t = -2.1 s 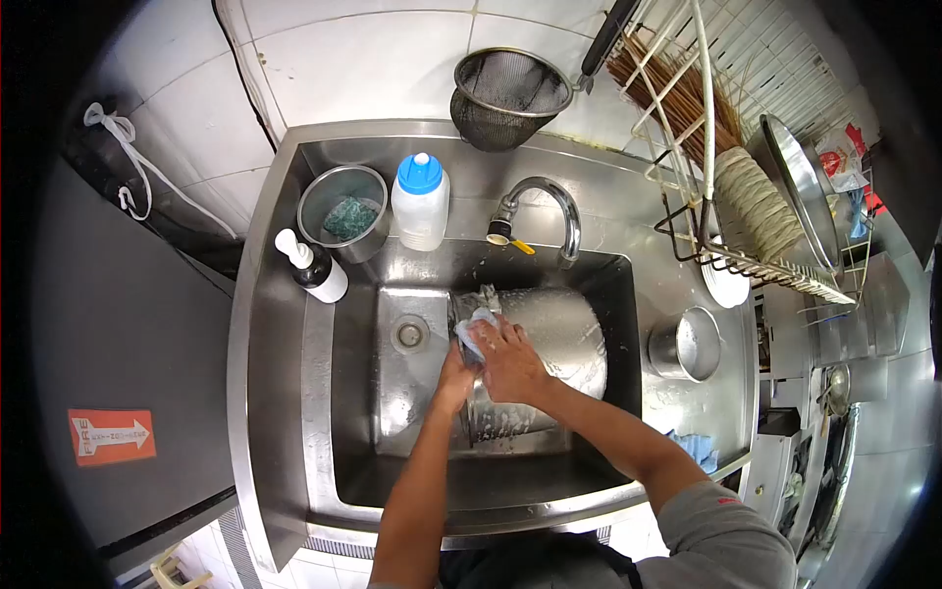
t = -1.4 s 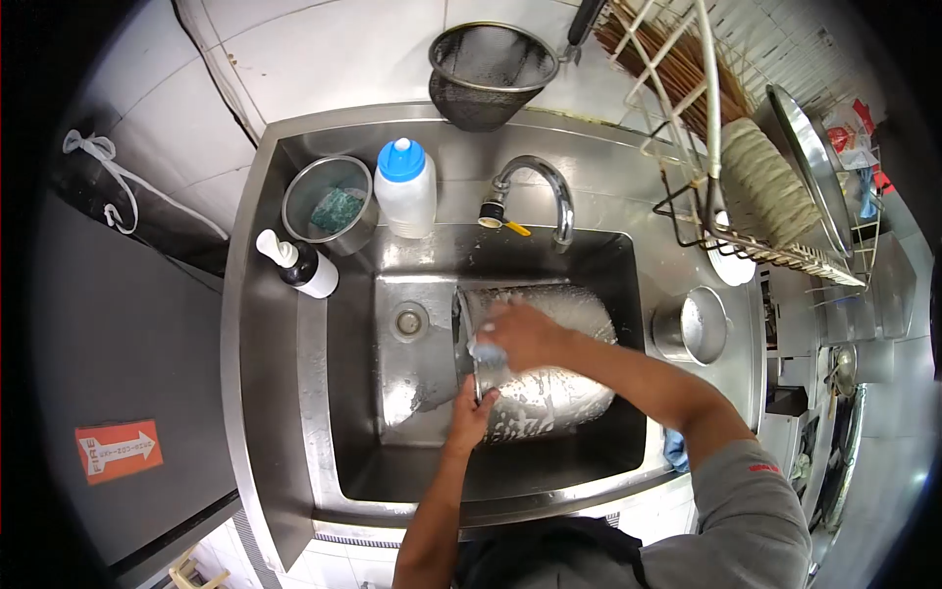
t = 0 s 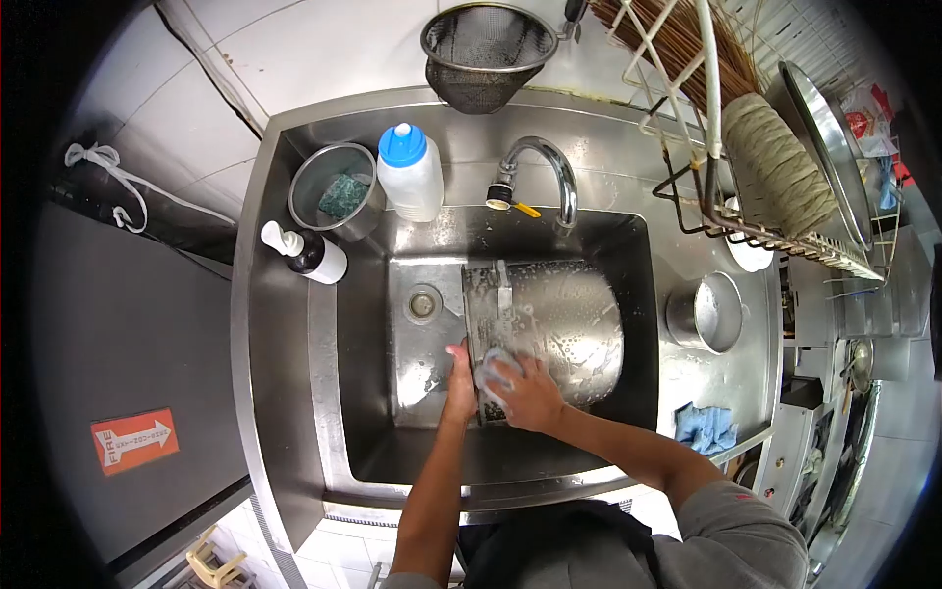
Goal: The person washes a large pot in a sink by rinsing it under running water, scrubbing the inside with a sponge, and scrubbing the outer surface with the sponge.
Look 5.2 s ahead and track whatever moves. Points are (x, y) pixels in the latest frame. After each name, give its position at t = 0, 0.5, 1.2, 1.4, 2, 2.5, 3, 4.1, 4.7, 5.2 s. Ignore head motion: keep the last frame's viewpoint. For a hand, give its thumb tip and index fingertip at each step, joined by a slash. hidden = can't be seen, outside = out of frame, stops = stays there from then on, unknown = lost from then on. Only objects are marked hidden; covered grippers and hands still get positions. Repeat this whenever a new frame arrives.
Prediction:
large stainless steel pot: (540, 340) (544, 338) (537, 352) (541, 354) (535, 365) (528, 359) (528, 360) (534, 340) (520, 323) (523, 328)
soapy light blue sponge: (496, 373) (534, 366) (548, 310) (548, 336) (526, 410) (492, 321) (478, 319) (543, 383) (588, 297) (533, 296)
left hand: (444, 344)/(480, 329) (478, 303)/(485, 303) (468, 371)/(466, 369) (475, 353)/(472, 355) (475, 357)/(472, 367) (472, 365)/(470, 370) (470, 367)/(468, 371) (477, 361)/(479, 357) (464, 345)/(461, 341) (468, 356)/(465, 358)
right hand: (501, 392)/(487, 368) (540, 394)/(525, 377) (543, 330)/(544, 307) (541, 355)/(537, 333) (533, 437)/(523, 420) (493, 331)/(482, 317) (482, 328)/(467, 314) (534, 400)/(548, 372) (565, 311)/(581, 285) (523, 317)/(515, 293)

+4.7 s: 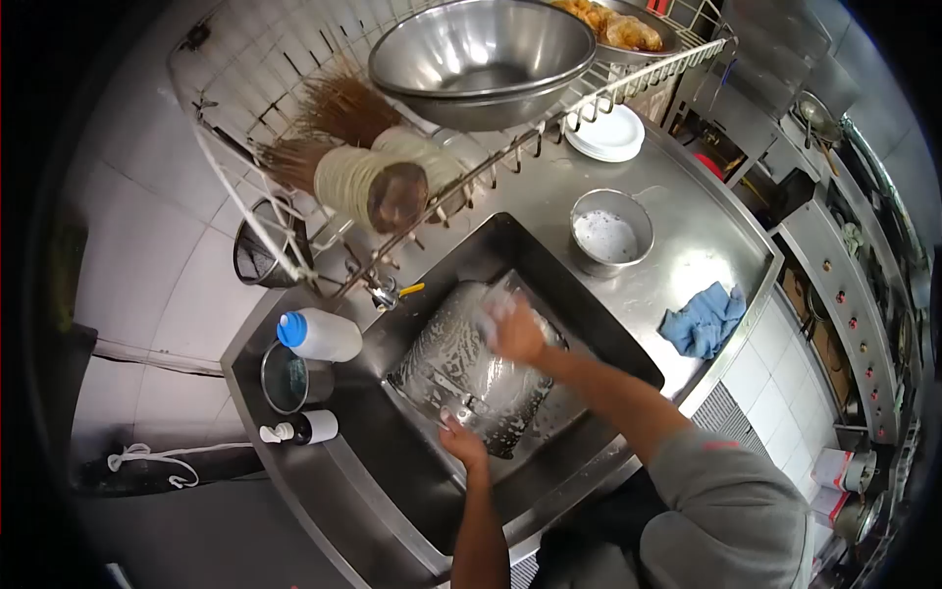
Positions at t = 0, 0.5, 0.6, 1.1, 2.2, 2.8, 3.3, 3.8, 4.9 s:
large stainless steel pot: (474, 367) (479, 368) (478, 368) (478, 364) (469, 368) (456, 426) (466, 397) (462, 357) (442, 377)
soapy light blue sponge: (496, 312) (450, 349) (467, 288) (510, 321) (450, 365) (487, 380) hidden hidden (412, 369)
right hand: (488, 336)/(483, 310) (454, 368)/(434, 357) (465, 322)/(452, 311) (509, 351)/(497, 324) (472, 378)/(454, 382) (502, 410)/(489, 385) (432, 414)/(449, 394) (402, 399)/(403, 393) (418, 410)/(409, 375)

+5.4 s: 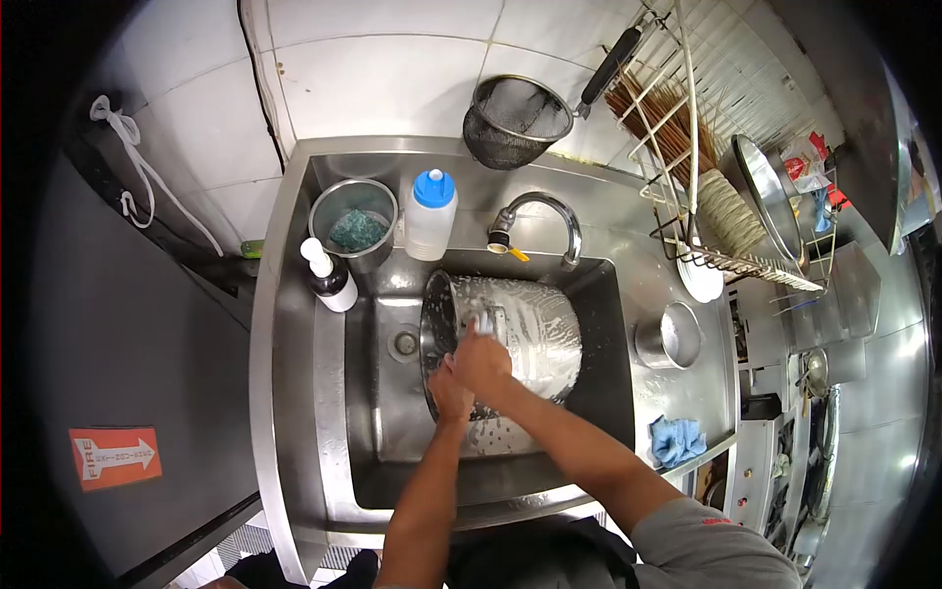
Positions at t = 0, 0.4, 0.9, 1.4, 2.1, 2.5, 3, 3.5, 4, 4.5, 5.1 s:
large stainless steel pot: (503, 343) (505, 343) (504, 342) (502, 342) (509, 340) (522, 347) (522, 351) (515, 357) (503, 353) (507, 355) (515, 347)
soapy light blue sponge: (483, 322) (479, 306) (486, 387) (541, 374) (515, 338) (565, 374) (663, 324) (662, 347) (486, 321) (486, 303) (575, 339)
left hand: (455, 355)/(461, 364) (460, 355)/(456, 361) (450, 359)/(455, 370) (449, 359)/(455, 370) (448, 353)/(453, 365) (455, 358)/(448, 351) (491, 327)/(502, 329) (484, 355)/(485, 338) (460, 359)/(453, 366) (464, 386)/(459, 395) (466, 368)/(462, 381)
right hand: (451, 356)/(478, 317) (448, 332)/(472, 300) (494, 417)/(486, 382) (558, 406)/(545, 383) (534, 342)/(514, 324) (578, 402)/(566, 377) (665, 340)/(670, 319) (651, 359)/(668, 329) (484, 333)/(484, 312) (483, 319)/(483, 313) (572, 352)/(571, 331)

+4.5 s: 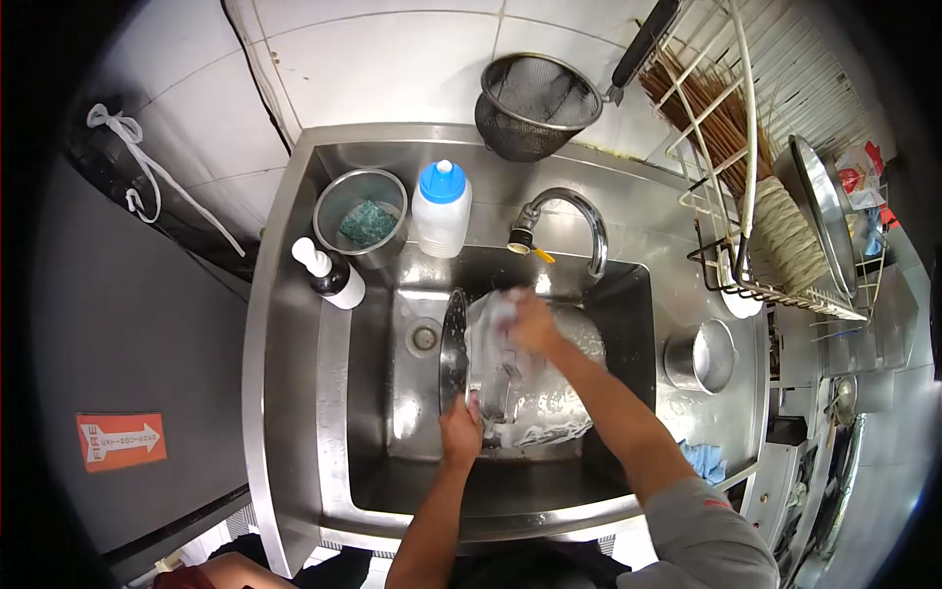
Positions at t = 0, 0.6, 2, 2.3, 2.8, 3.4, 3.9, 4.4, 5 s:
large stainless steel pot: (523, 367) (533, 359) (527, 360) (524, 357) (524, 350) (523, 349) (519, 343) (524, 349) (526, 353)
soapy light blue sponge: (505, 308) (600, 354) (555, 342) (517, 352) (560, 350) (604, 332) (477, 291) (528, 350) (591, 309)
left hand: (474, 397)/(468, 405) (477, 378)/(472, 390) (483, 407)/(480, 414) (487, 415)/(486, 422) (468, 408)/(459, 403) (474, 394)/(462, 392) (463, 374)/(465, 381) (464, 374)/(465, 385) (459, 380)/(462, 390)
right hand: (501, 325)/(501, 318) (595, 368)/(595, 345) (551, 350)/(552, 335) (512, 368)/(510, 344) (550, 360)/(550, 337) (587, 345)/(601, 322) (468, 296)/(477, 291) (535, 356)/(535, 332) (582, 318)/(599, 311)

